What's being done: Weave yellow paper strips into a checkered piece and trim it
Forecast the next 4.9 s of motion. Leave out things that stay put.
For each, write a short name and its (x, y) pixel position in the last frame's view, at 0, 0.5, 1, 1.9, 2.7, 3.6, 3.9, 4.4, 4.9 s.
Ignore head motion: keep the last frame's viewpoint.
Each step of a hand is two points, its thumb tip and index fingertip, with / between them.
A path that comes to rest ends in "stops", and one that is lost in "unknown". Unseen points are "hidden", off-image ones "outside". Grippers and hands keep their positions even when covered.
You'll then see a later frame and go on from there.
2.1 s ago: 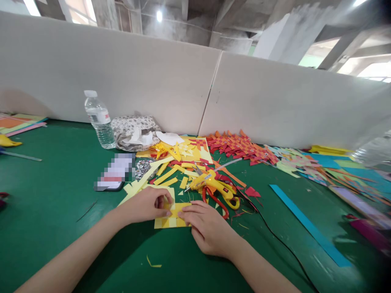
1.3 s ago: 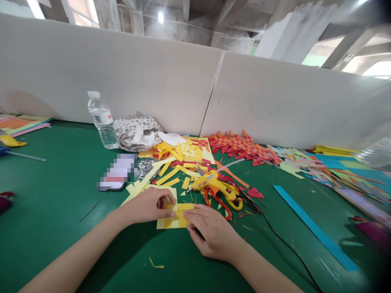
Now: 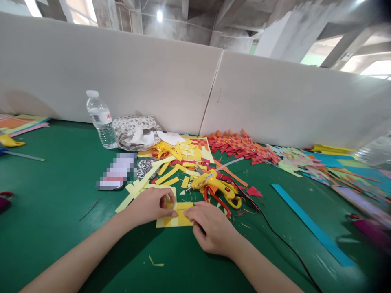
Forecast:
yellow hot glue gun: (208, 181) (208, 181) (208, 181) (207, 181) (197, 184) (197, 182) (196, 183) (205, 179) (206, 179)
left hand: (178, 215)/(172, 206) (173, 204)/(174, 192) (175, 197)/(173, 195) (171, 213)/(172, 211) (167, 212)/(170, 212) (167, 211)/(171, 211) (166, 212)/(171, 212) (174, 205)/(167, 200) (172, 205)/(167, 199)
right hand: (197, 223)/(186, 219) (189, 226)/(178, 220) (186, 230)/(176, 221) (210, 190)/(217, 180) (205, 192)/(206, 190) (204, 191)/(208, 192) (203, 193)/(207, 192) (210, 186)/(216, 181) (182, 225)/(173, 219)

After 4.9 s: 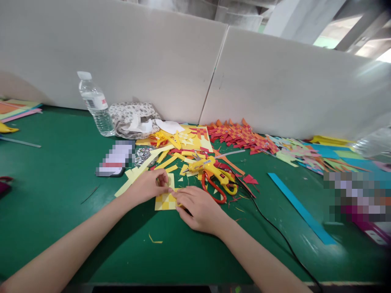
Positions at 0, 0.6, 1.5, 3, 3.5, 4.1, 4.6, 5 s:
yellow checkered woven paper piece: (170, 198) (169, 198) (181, 200) (186, 203) stops
yellow hot glue gun: (205, 166) (205, 166) (205, 166) (197, 171) (200, 167) (202, 163) (204, 163) (199, 169)
left hand: (171, 190)/(166, 185) (173, 186)/(171, 186) (173, 193)/(176, 185) (171, 204)/(167, 206) (171, 198)/(170, 198) (173, 185)/(177, 182) (178, 197)/(182, 192) (176, 207)/(164, 201)
right hand: (180, 208)/(171, 202) (180, 208)/(171, 201) (184, 206)/(183, 196) (207, 179)/(207, 172) (210, 176)/(213, 171) (211, 174)/(217, 169) (212, 173)/(219, 170) (210, 177)/(213, 174)

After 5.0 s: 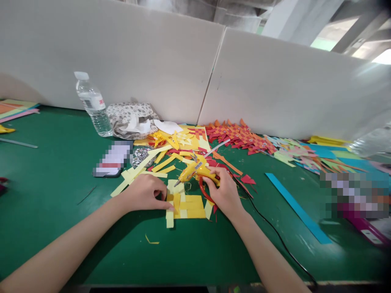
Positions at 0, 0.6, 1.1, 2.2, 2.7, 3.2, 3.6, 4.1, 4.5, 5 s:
yellow hot glue gun: (196, 169) (192, 173) (191, 173) (192, 171) (195, 168) (208, 164) stops
left hand: (173, 207)/(162, 202) (173, 210)/(162, 201) (174, 211)/(162, 201) (173, 211)/(162, 201) (171, 212)/(161, 200) (169, 191)/(161, 194) (170, 197)/(159, 195) (170, 197)/(169, 198) (170, 196)/(167, 198) (172, 218)/(175, 197)
right hand: (207, 178)/(210, 175) (204, 180)/(205, 182) (205, 180)/(204, 184) (205, 180)/(206, 183) (206, 177)/(210, 180) (212, 170)/(218, 170) (193, 190)/(194, 191) (184, 204)/(181, 201) (190, 188)/(192, 188) (214, 173)/(218, 175)

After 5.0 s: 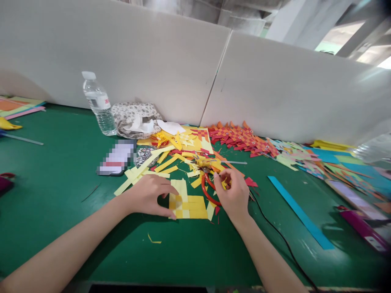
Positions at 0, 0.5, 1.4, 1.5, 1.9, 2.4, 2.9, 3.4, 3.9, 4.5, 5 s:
yellow checkered woven paper piece: (186, 203) (188, 200) (188, 193) (189, 190) (169, 147) (176, 173) (177, 172) (177, 179) (179, 187) (178, 190) (178, 192)
yellow hot glue gun: (213, 166) (218, 160) (222, 163) stops
scissors with red and yellow handles: (210, 184) (210, 184) (212, 179) (212, 178) (214, 176) (225, 172) (204, 187) (202, 189) (198, 188) stops
left hand: (174, 218)/(177, 197) (174, 202)/(175, 205) (175, 199)/(177, 199) (175, 193)/(175, 195) (157, 158)/(158, 163) (169, 168)/(163, 161) (172, 170)/(170, 167) (174, 175)/(174, 172) (175, 179)/(173, 175) stops
right hand: (217, 175)/(221, 177) (230, 170)/(229, 163) (218, 189)/(217, 180) (216, 191)/(217, 178) (217, 188)/(218, 178) (216, 174)/(213, 177) (200, 198)/(206, 181) (199, 198)/(204, 182) (194, 198)/(201, 184) (192, 201)/(200, 189) (191, 204)/(202, 195)

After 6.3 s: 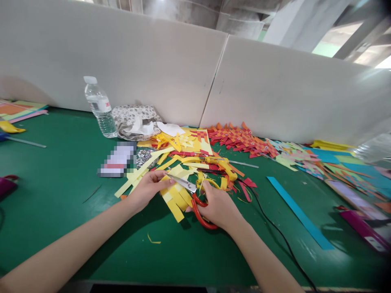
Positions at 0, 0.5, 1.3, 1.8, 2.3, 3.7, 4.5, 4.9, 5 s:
yellow checkered woven paper piece: (177, 195) (176, 194) (175, 194) (175, 184) (168, 169) (172, 170) (167, 166) (165, 164) (164, 164)
scissors with red and yellow handles: (196, 193) (196, 194) (197, 193) (213, 175) (203, 183) (195, 189) (197, 188) (204, 181) (204, 181)
left hand: (174, 181)/(174, 180) (173, 179)/(173, 180) (173, 178)/(173, 181) (172, 173)/(170, 173) (168, 171)/(160, 166) (172, 177)/(168, 169) (169, 173)/(169, 167) (167, 169)/(168, 166) (167, 169)/(167, 165)
right hand: (192, 202)/(202, 194) (190, 204)/(203, 197) (191, 204)/(204, 197) (205, 184)/(216, 184) (196, 193)/(211, 190) (191, 199)/(202, 185) (193, 196)/(204, 184) (199, 188)/(212, 182) (199, 189)/(212, 181)

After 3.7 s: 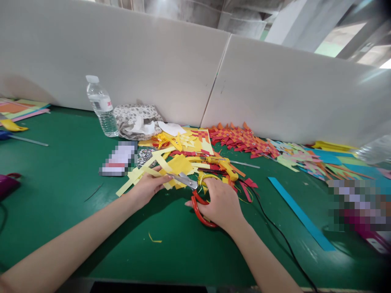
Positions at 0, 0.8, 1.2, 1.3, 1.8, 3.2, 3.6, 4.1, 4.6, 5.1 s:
yellow checkered woven paper piece: (173, 169) (168, 166) (166, 163) (166, 163) (163, 161) (165, 162) (165, 162) (165, 163) (176, 176) (183, 182)
scissors with red and yellow handles: (196, 189) (198, 187) (205, 181) (205, 181) (209, 177) (198, 189) (198, 188) (199, 185) (218, 177) (215, 178)
left hand: (173, 176)/(170, 168) (171, 172)/(170, 166) (168, 169)/(170, 166) (168, 168)/(169, 165) (166, 165)/(165, 163) (168, 167)/(165, 164) (168, 169)/(164, 168) (169, 168)/(167, 165) (177, 178)/(175, 173) (186, 187)/(187, 177)
right hand: (192, 198)/(203, 185) (194, 196)/(205, 183) (200, 188)/(214, 182) (200, 188)/(213, 181) (205, 185)/(217, 182) (195, 195)/(209, 197) (195, 195)/(207, 194) (198, 191)/(208, 189) (196, 187)/(205, 187) (192, 191)/(201, 186)

